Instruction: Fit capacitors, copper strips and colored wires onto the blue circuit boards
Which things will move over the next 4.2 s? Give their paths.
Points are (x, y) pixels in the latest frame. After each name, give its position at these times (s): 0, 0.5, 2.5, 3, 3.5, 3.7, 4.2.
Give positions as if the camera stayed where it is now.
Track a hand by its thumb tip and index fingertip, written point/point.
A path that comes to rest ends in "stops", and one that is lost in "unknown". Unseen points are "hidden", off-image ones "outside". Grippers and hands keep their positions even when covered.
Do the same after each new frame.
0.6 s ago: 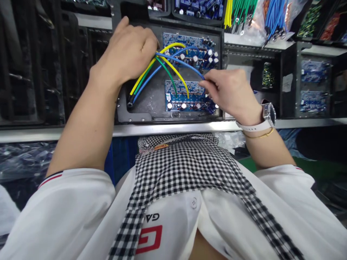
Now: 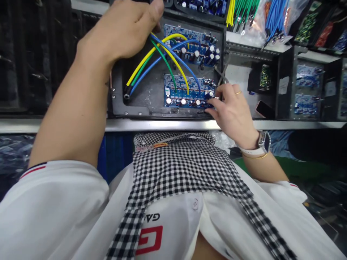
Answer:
black tray with circuit boards: (168, 69) (168, 69) (183, 89) (206, 53) hidden hidden hidden
right hand: (206, 109)/(207, 107) (208, 112)/(207, 107) (220, 88)/(215, 86) unknown

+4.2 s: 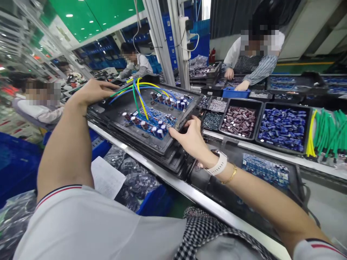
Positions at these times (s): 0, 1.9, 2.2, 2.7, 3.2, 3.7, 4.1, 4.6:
black tray with circuit boards: (145, 114) (217, 118) hidden hidden hidden hidden hidden hidden
handful of blue capacitors: hidden hidden hidden (282, 119) (282, 127) (274, 185) (274, 187) (277, 190)
left hand: (124, 91)/(119, 90) (258, 156)/(259, 151) (288, 132)/(297, 124) (292, 123)/(296, 119) (281, 120)/(294, 121) (279, 178)/(282, 179) (276, 174)/(279, 183) (280, 182)/(287, 187)
right hand: (169, 130)/(183, 127) (333, 172)/(332, 168) (292, 138)/(282, 138) (297, 170)/(289, 167) (291, 172)/(281, 171) (288, 174)/(280, 176) (294, 188)/(288, 184) (296, 178)/(283, 171)

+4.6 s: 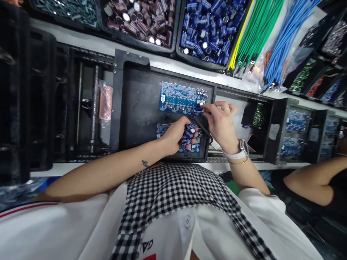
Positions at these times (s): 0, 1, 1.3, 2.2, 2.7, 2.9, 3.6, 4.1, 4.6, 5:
handful of blue capacitors: (189, 134) (189, 133) (190, 134) (190, 134) (176, 155) (173, 157) (171, 156) (175, 166) (176, 184) (178, 176)
blue capacitor: hidden hidden hidden (198, 123) (204, 112) (202, 113) (202, 110) (205, 115) stops
blue capacitor: hidden hidden hidden hidden hidden hidden hidden (197, 159) (196, 147) (195, 147)
left hand: (193, 123)/(197, 129) (196, 119)/(198, 124) (197, 120)/(203, 123) (196, 117)/(199, 128) (184, 143)/(190, 145) (179, 142)/(187, 147) (182, 144)/(189, 147) (190, 154)/(189, 157) (188, 176)/(195, 181) (190, 164)/(195, 165)
right hand: (207, 114)/(199, 107) (205, 117)/(200, 107) (210, 109)/(207, 106) (203, 124)/(200, 120) (205, 114)/(208, 114) (206, 113)/(209, 114) (206, 113)/(206, 115) (195, 158)/(187, 145) (199, 149)/(194, 145) (198, 150)/(193, 143)

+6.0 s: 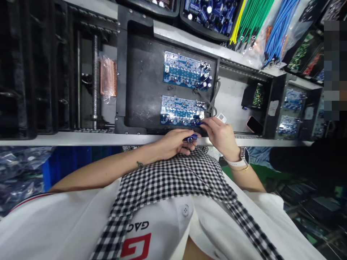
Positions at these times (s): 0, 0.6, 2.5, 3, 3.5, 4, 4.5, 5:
handful of brown capacitors: hidden hidden hidden hidden (183, 24) (181, 126) (179, 127) (161, 104)
right hand: (202, 126)/(201, 122) (203, 134)/(200, 124) (210, 129)/(210, 124) (209, 128)/(210, 125) (209, 127)/(210, 124) (209, 129)/(210, 125) (204, 130)/(205, 119) (193, 80)/(188, 79)

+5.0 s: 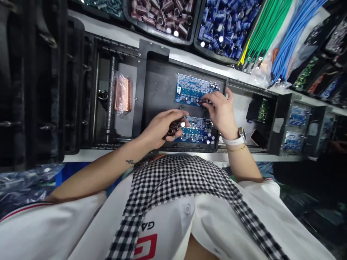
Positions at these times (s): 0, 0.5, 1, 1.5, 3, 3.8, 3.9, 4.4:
handful of brown capacitors: (176, 127) (175, 128) (175, 125) (175, 125) (166, 127) (166, 172) (167, 173) (162, 175)
left hand: (186, 114)/(189, 115) (185, 111)/(181, 117) (186, 103)/(182, 114) (179, 111)/(185, 109) (170, 116)/(175, 114) (179, 155)/(185, 155) (179, 161)/(185, 161) (173, 158)/(176, 163)
right hand: (204, 102)/(199, 100) (201, 102)/(199, 101) (196, 112)/(190, 100) (193, 98)/(188, 99) (176, 98)/(182, 98) (180, 142)/(177, 138) (180, 141)/(177, 138) (172, 142)/(174, 140)

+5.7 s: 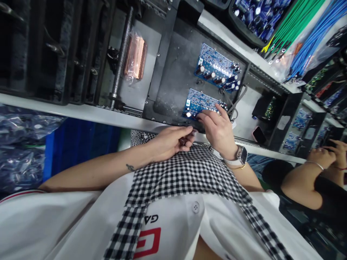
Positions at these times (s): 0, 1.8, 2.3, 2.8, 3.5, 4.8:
bunch of copper strips: hidden hidden hidden outside (224, 3) (200, 44)
copper strip: hidden hidden hidden hidden (268, 28) (213, 65)
right hand: (203, 122)/(194, 117) (208, 122)/(207, 124) (213, 122)/(208, 120) (280, 52)/(272, 44) (260, 32)/(250, 37) (217, 65)/(208, 68)

